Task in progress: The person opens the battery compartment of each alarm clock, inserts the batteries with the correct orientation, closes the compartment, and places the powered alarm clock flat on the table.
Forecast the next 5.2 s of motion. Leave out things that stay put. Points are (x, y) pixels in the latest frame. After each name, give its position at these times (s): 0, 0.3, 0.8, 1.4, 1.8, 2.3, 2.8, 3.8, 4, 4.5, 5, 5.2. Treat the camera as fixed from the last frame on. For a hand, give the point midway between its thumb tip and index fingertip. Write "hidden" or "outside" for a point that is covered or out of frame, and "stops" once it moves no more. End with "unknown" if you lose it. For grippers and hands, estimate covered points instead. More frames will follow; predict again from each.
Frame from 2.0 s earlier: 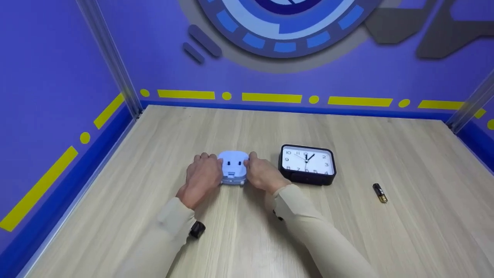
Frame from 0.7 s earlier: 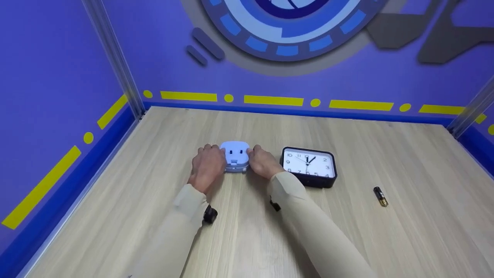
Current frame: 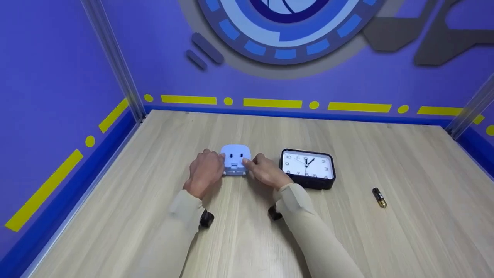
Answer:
left hand: (223, 162) (223, 163) (227, 147) (248, 152) (260, 157) (269, 163) (271, 167) (283, 174) (284, 174) (283, 177) stops
right hand: (251, 165) (250, 167) (252, 168) (275, 152) (295, 151) (317, 147) (327, 152) (336, 164) stops

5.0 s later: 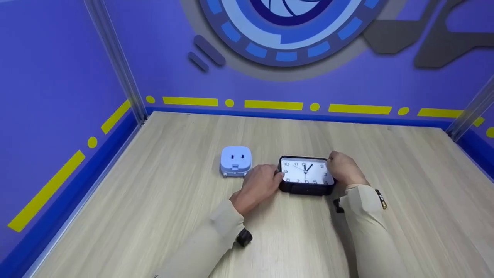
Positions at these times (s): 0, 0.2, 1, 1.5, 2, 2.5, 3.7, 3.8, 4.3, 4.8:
black rectangular alarm clock: (306, 175) (306, 174) (304, 188) (301, 200) (299, 206) stops
left hand: (282, 180) (282, 180) (278, 190) (274, 206) (270, 211) (270, 207) (273, 201) (273, 202) (276, 203) (277, 212)

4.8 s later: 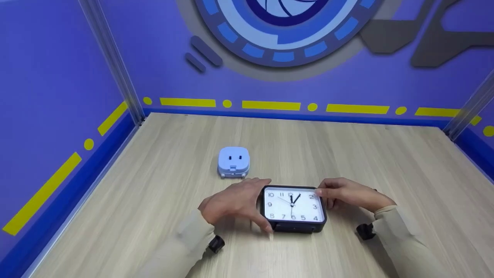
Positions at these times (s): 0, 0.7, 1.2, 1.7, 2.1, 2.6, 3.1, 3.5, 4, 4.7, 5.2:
black rectangular alarm clock: (293, 208) (296, 194) (298, 191) (299, 191) (298, 190) (299, 190) (298, 190) (296, 190) stops
left hand: (274, 213) (276, 192) (279, 197) (281, 197) (280, 190) (279, 190) (281, 187) (284, 188) (285, 183) (285, 188) (281, 199)
right hand: (319, 197) (323, 202) (324, 199) (321, 195) (318, 192) (315, 190) (313, 191) (311, 191) (304, 191) (305, 182) (307, 181)

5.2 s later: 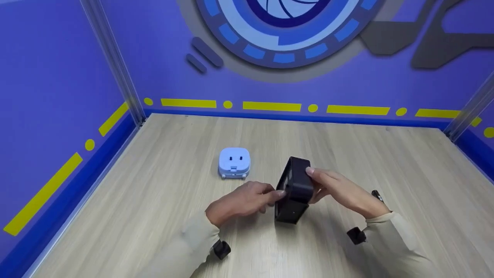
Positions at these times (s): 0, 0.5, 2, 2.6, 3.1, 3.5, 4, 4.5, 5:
right hand: (307, 182) (310, 182) (321, 178) (319, 181) (320, 183) (321, 184) (321, 187) (324, 189) (325, 192)

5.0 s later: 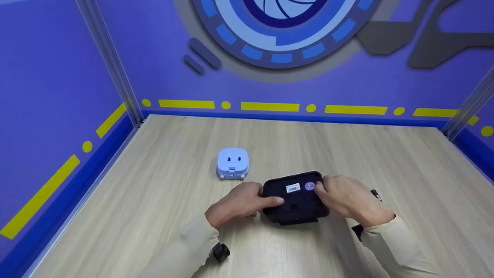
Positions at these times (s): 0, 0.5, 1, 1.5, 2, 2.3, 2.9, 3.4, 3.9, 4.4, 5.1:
right hand: (323, 192) (325, 194) (326, 200) (326, 203) (326, 205) (325, 207) (326, 211) (325, 207) (307, 198) (300, 208) (297, 210)

